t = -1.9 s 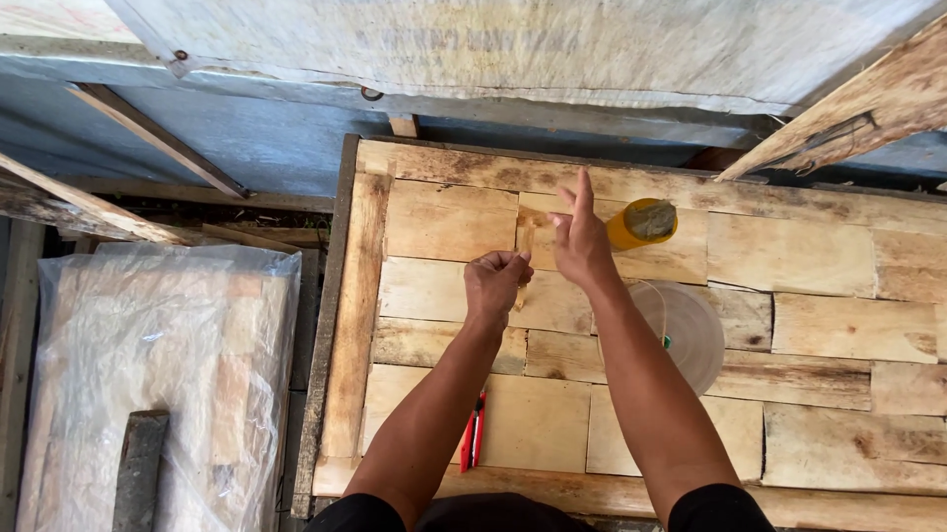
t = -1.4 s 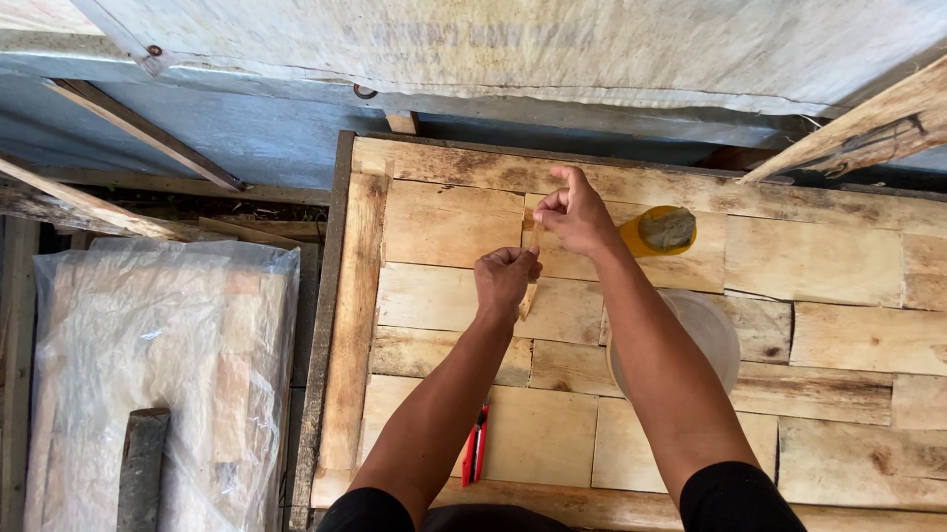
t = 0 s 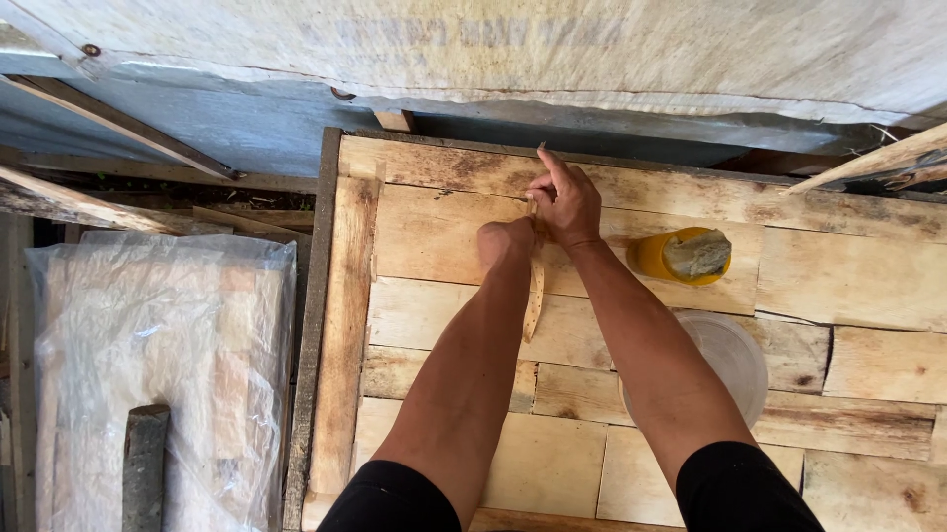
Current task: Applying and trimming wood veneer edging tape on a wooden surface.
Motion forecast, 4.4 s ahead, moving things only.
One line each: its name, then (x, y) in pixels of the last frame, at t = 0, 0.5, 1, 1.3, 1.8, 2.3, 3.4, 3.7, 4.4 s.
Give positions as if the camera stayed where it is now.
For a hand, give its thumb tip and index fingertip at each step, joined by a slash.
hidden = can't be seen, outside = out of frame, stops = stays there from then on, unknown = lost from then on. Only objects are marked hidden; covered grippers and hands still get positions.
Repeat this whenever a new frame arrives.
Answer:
strip of brown veneer tape: (536, 276) (533, 278) (532, 280) (535, 281) (553, 288) hidden (442, 437) (484, 481) (498, 438)
left hand: (533, 218)/(533, 238) (530, 223)/(532, 241) (529, 221)/(527, 236) (534, 219)/(534, 234) (557, 288)/(555, 285) (500, 420)/(502, 413) (393, 470)/(396, 453) (461, 481)/(460, 448) (446, 470)/(427, 435)
right hand: (527, 190)/(539, 148) (528, 187)/(556, 142) (526, 215)/(541, 146) (526, 213)/(540, 143) (529, 220)/(539, 142) (545, 216)/(546, 159) (499, 449)/(498, 415) (517, 494)/(530, 428) (546, 456)/(573, 417)

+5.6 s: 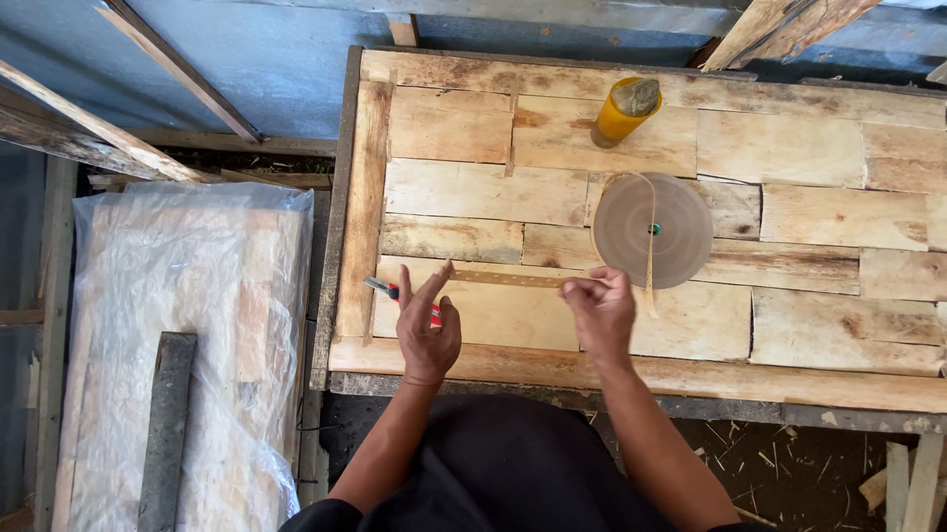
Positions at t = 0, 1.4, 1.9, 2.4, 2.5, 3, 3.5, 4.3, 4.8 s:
strip of brown veneer tape: (507, 278) (548, 290) (534, 283) (525, 295) (526, 296) (522, 256) (515, 249) stops
left hand: (444, 300)/(447, 269) (547, 299)/(542, 294) (533, 284)/(533, 294) (526, 294)/(526, 304) (527, 295)/(526, 306) (525, 260)/(519, 276) (515, 255)/(505, 268) (518, 250)/(501, 272) (517, 261)/(502, 276)
right hand: (571, 282)/(589, 270) (564, 291)/(560, 257) (561, 286)/(566, 229) (534, 275)/(543, 230) (533, 275)/(541, 235) (522, 243)/(525, 219) (512, 237)/(516, 215) (514, 244)/(526, 210) (511, 243)/(537, 211)

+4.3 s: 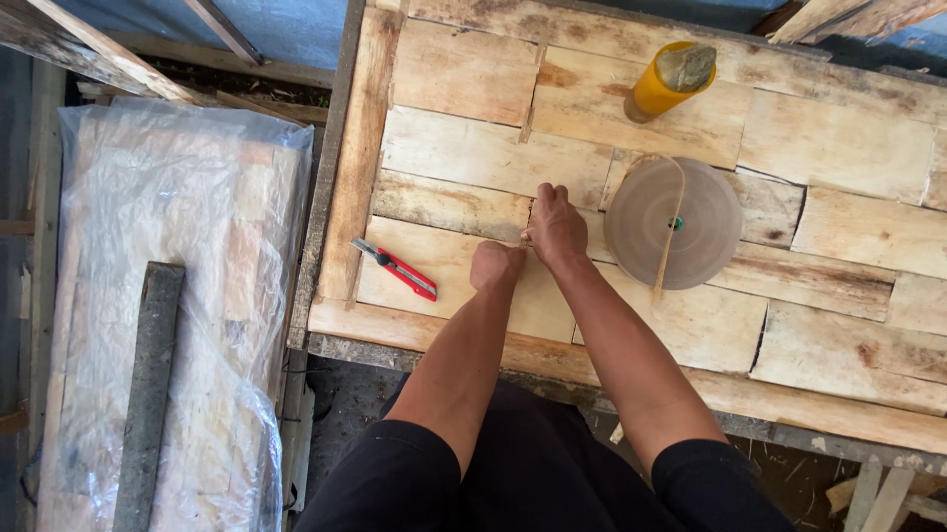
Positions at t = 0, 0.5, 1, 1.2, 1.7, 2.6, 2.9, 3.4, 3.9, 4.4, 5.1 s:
strip of brown veneer tape: (525, 239) (524, 239) (524, 248) (524, 249) (479, 267) (517, 269) (510, 272) (498, 283) (528, 248) (531, 224) (530, 217)
left hand: (527, 241)/(506, 261) (524, 252)/(507, 266) (523, 256)/(514, 260) (525, 262)/(525, 267) (463, 253)/(483, 256) (505, 255)/(516, 272) (494, 247)/(513, 268) (474, 218)/(499, 222) (527, 249)/(523, 257) (534, 222)/(528, 239) (532, 208)/(520, 230)
right hand: (523, 234)/(542, 199) (521, 233)/(553, 201) (520, 254)/(543, 202) (522, 255)/(542, 205) (516, 260)/(545, 200) (523, 272)/(527, 231) (520, 273)/(527, 248) (526, 292)/(534, 270) (545, 242)/(548, 202) (539, 190)/(534, 172) (537, 182)/(533, 167)

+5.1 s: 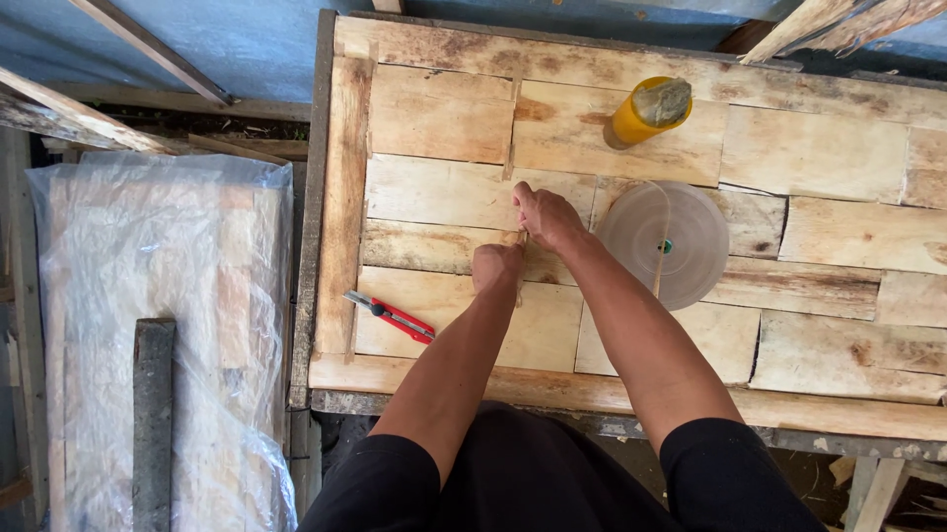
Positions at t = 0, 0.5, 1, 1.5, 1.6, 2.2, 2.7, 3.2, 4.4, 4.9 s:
red utility knife: (391, 316) (391, 316) (391, 316) (391, 316) (391, 316) (391, 316) (391, 316) (397, 313) (561, 236) (554, 242)
strip of brown veneer tape: (522, 251) (525, 249) (519, 243) (519, 244) (518, 245) (487, 294) (361, 377) (341, 421) (420, 363) (421, 363)
left hand: (524, 242)/(514, 263) (523, 242)/(514, 259) (518, 244)/(510, 261) (517, 240)/(512, 254) (521, 247)/(516, 252) (504, 285)/(502, 286) (340, 364)/(351, 360) (338, 417)/(338, 411) (400, 344)/(415, 357) (396, 343)/(416, 356)
right hand: (527, 216)/(521, 201) (527, 222)/(523, 193) (517, 232)/(536, 195) (517, 239)/(534, 198) (517, 240)/(534, 198) (519, 257)/(531, 209) (528, 255)/(540, 208) (426, 346)/(431, 317) (540, 267)/(548, 260) (541, 278)/(543, 271)

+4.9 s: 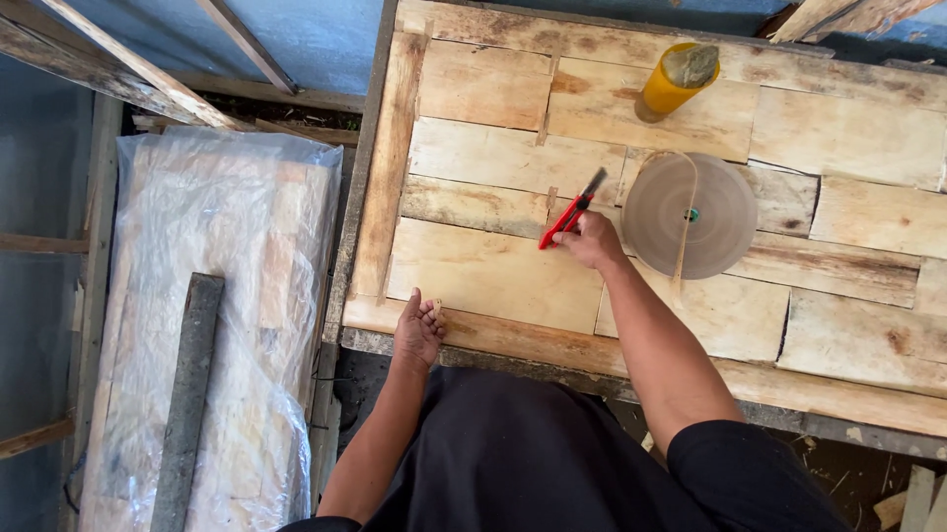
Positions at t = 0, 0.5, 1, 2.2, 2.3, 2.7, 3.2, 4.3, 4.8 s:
red utility knife: (573, 210) (572, 208) (580, 200) (589, 197) (582, 203) (585, 203) (571, 212) (594, 172) (594, 169)
right hand: (556, 238)/(559, 233) (559, 238)/(563, 229) (558, 224)/(567, 218) (565, 220)/(573, 216) (564, 228)/(575, 221) (563, 227)/(575, 221) (555, 241)/(564, 232) (568, 194)/(577, 189) (570, 193)/(581, 187)

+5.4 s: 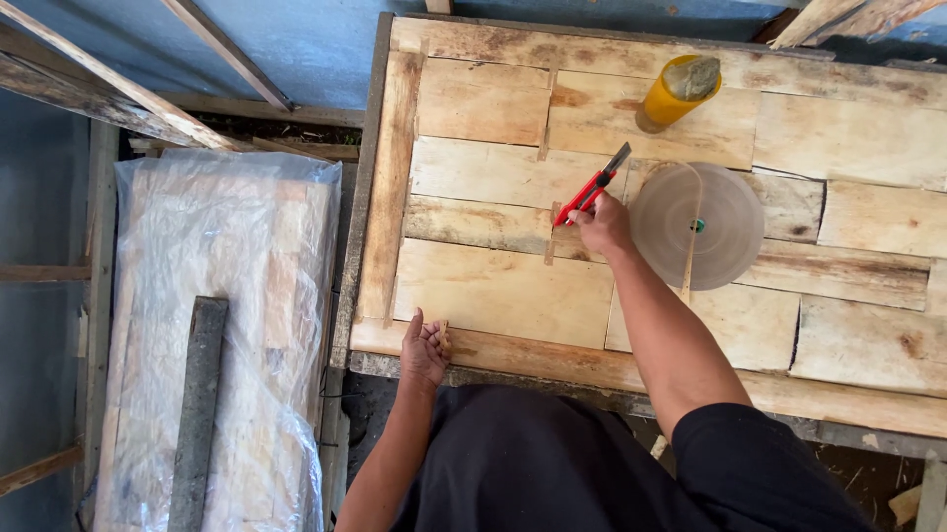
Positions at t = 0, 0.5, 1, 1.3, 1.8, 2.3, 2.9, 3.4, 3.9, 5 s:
red utility knife: (592, 186) (596, 171) (608, 174) (611, 174) (572, 190) (584, 117) (578, 117) (578, 105) (524, 199) (818, 284)
strip of brown veneer tape: (441, 332) (443, 333) (445, 337) (446, 336) (445, 336) (444, 332) (440, 337) (437, 341) (439, 336) (459, 366)
left hand: (416, 308)/(437, 325) (417, 310)/(439, 327) (419, 311)/(441, 327) (420, 309)/(442, 327) (417, 311)/(439, 327) (414, 308)/(439, 324) (409, 312)/(435, 326) (405, 317)/(431, 331) (412, 312)/(436, 325) (427, 358)/(454, 361)
right hand: (571, 213)/(583, 205) (573, 198)/(584, 190) (577, 190)/(588, 188) (580, 191)/(593, 189) (562, 223)/(563, 211) (558, 140)/(572, 135) (555, 146)/(565, 137) (554, 132)/(564, 128) (523, 226)/(526, 218) (808, 308)/(831, 304)

